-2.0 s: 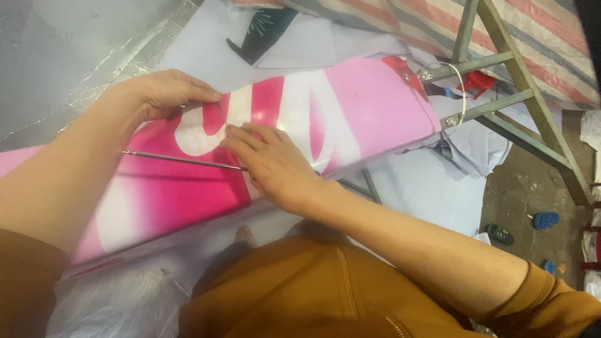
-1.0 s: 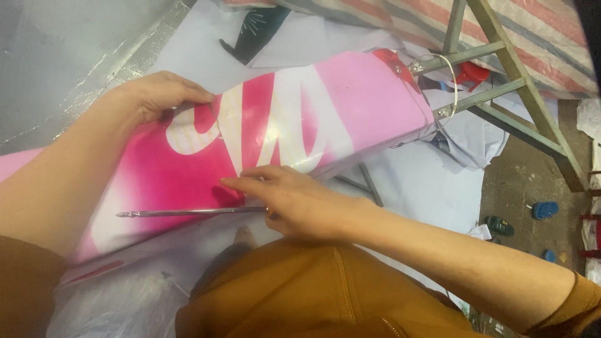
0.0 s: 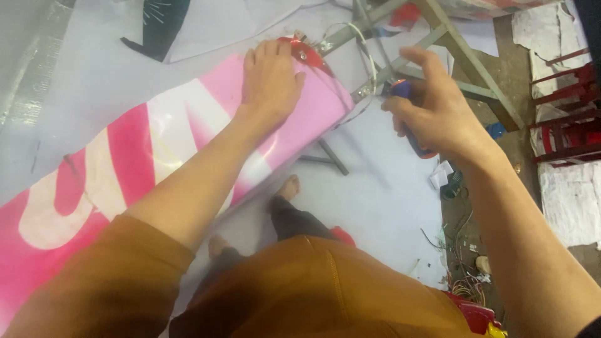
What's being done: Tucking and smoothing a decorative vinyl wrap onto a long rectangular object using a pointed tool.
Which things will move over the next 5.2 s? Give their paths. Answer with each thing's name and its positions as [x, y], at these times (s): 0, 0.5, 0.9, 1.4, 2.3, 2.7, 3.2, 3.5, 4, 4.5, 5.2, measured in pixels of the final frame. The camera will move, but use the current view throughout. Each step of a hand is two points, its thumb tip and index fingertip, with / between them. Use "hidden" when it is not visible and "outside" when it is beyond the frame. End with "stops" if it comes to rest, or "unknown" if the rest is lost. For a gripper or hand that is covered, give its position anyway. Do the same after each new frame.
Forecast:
blue-handled screwdriver: [394, 88] [375, 69] [282, 52] [262, 57] [187, 90] [189, 106] [196, 96] [269, 32] [406, 68] [381, 68] [372, 75]
pink printed vinyl wrap: [28, 272] [66, 286] [57, 285] [34, 279] [53, 273] [61, 278] [39, 272] [40, 273] [7, 302] [26, 289] [26, 291]
left hand: [297, 73]/[285, 46] [310, 74]/[295, 49] [269, 107]/[231, 100] [200, 129]/[169, 126] [119, 152]/[139, 160] [120, 153]/[141, 184] [213, 122]/[204, 130] [219, 122]/[202, 130] [287, 89]/[288, 80] [293, 85]/[289, 89] [292, 83]/[295, 83]
right hand: [392, 107]/[403, 48] [390, 95]/[378, 54] [302, 82]/[284, 43] [283, 84]/[271, 58] [200, 125]/[197, 91] [199, 142]/[204, 117] [202, 133]/[203, 104] [259, 47]/outside [437, 78]/[429, 62] [413, 80]/[403, 60] [402, 82]/[397, 64]

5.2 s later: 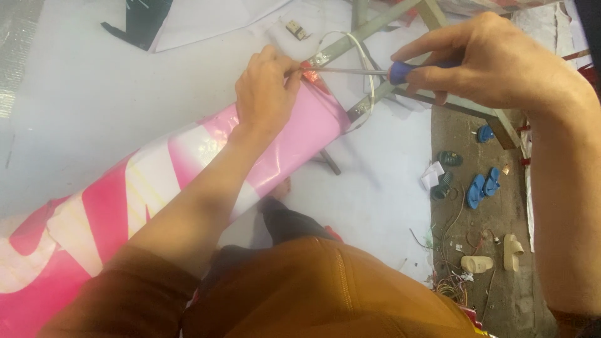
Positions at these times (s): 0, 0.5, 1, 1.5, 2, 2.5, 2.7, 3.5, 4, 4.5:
blue-handled screwdriver: [383, 72] [373, 61] [304, 50] [306, 49] [307, 44] [103, 108] [73, 143] [92, 144] outside outside
pink printed vinyl wrap: [23, 300] [23, 302] [17, 316] [18, 316] [8, 319] outside [3, 296] [44, 292] [47, 297] [65, 315]
left hand: [295, 75]/[298, 74] [298, 75]/[292, 75] [295, 75]/[298, 74] [299, 73]/[294, 75] [305, 75]/[283, 36] [67, 181]/[61, 208] [85, 168]/[86, 191] outside outside outside
right hand: [415, 81]/[410, 62] [394, 84]/[391, 51] [312, 78]/[310, 56] [314, 78]/[314, 53] [316, 74]/[317, 50] [148, 147]/[114, 113] [112, 177]/[92, 146] [127, 175]/[114, 147] outside outside

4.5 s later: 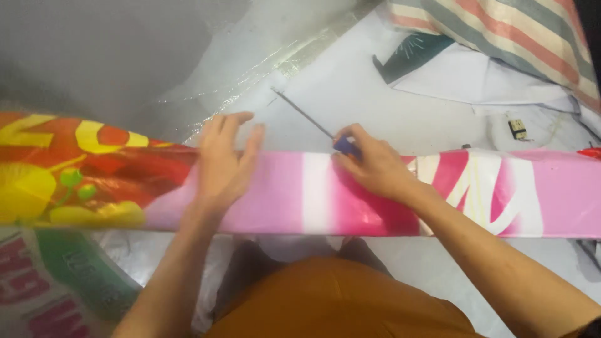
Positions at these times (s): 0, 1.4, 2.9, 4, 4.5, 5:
blue-handled screwdriver: [329, 135] [236, 116] [226, 106] [238, 108] [261, 114] [262, 115]
pink printed vinyl wrap: [371, 205] [401, 195] [413, 188] [405, 192] [399, 182] [397, 190]
left hand: [260, 132]/[253, 121] [122, 131]/[122, 141] [67, 121]/[59, 140] [74, 103]/[72, 98] [210, 137]/[205, 144] [243, 143]/[239, 148]
right hand: [338, 160]/[336, 139] [240, 141]/[248, 130] [231, 129]/[242, 124] [235, 129]/[250, 128] [261, 136]/[273, 130] [256, 136]/[271, 136]

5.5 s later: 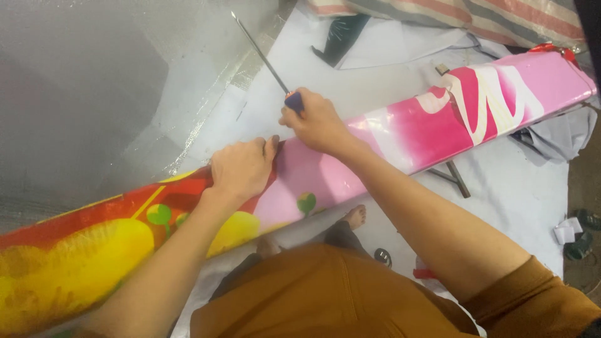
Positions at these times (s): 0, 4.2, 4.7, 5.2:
pink printed vinyl wrap: [427, 131] [408, 145] [405, 154] [402, 163]
left hand: [274, 144]/[261, 158] [380, 106]/[383, 106] unknown

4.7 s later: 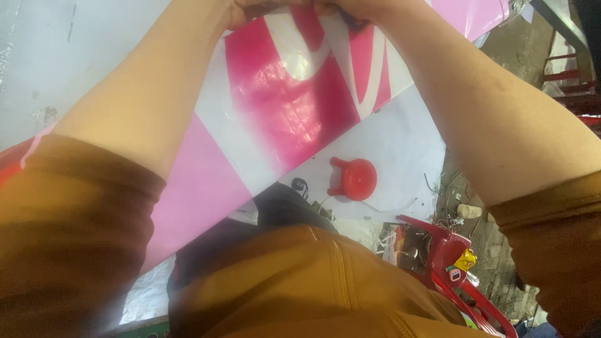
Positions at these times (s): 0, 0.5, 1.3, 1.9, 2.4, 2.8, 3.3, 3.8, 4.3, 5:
pink printed vinyl wrap: [294, 101] [290, 113] [290, 106] stops

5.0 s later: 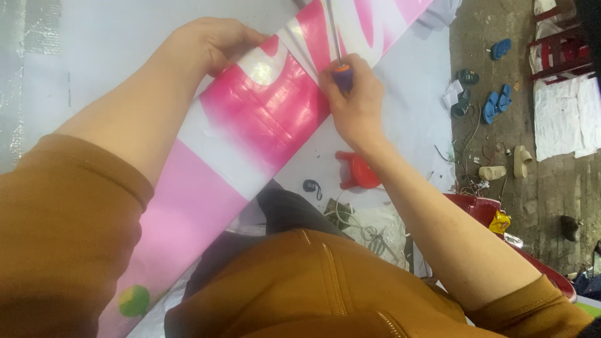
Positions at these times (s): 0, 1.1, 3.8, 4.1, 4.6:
blue-handled screwdriver: [340, 57] [343, 60] [360, 64] [374, 64] [378, 75]
pink printed vinyl wrap: [268, 111] [269, 111] [260, 102] [283, 101] [284, 90]
left hand: [270, 44]/[270, 52] [267, 36]/[276, 43] outside/[305, 1] [302, 5]/[291, 37] outside/[297, 31]
right hand: [324, 77]/[330, 73] [327, 78]/[334, 74] [329, 73]/[341, 76] [345, 74]/[354, 75] [358, 74]/[355, 76]

